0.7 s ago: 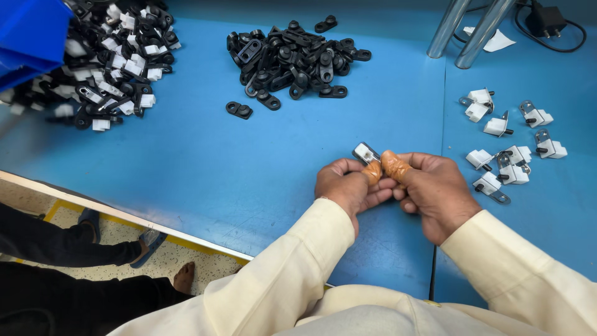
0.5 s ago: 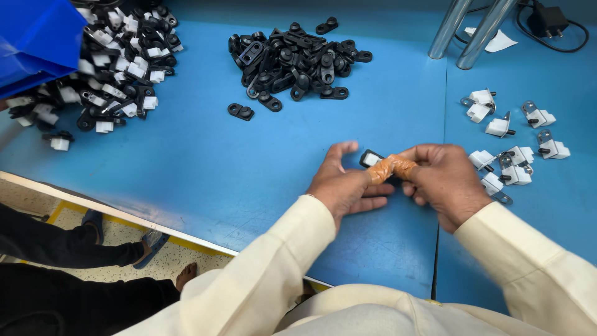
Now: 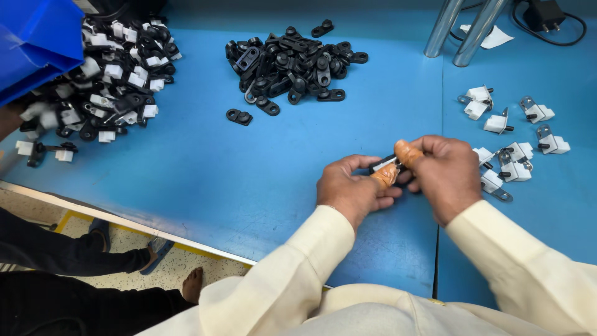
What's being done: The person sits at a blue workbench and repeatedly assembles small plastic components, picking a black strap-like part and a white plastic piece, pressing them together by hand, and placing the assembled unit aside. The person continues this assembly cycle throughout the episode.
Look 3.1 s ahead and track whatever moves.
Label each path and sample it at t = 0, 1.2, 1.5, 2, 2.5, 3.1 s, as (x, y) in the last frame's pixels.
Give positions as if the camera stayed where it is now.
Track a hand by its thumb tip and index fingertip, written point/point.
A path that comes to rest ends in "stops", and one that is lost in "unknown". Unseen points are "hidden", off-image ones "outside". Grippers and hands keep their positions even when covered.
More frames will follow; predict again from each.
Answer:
black strap and white plastic switch assembly: (385, 164) (388, 149) (391, 152) (390, 156) (395, 159) (249, 132)
left hand: (382, 176)/(383, 160) (384, 162)/(380, 156) (380, 151)/(383, 159) (396, 166)/(381, 156) (380, 176)/(381, 165) (245, 147)/(239, 130)
right hand: (401, 150)/(397, 158) (411, 155)/(397, 145) (409, 143)/(402, 154) (404, 147)/(399, 150) (411, 161)/(401, 153) (349, 149)/(344, 147)

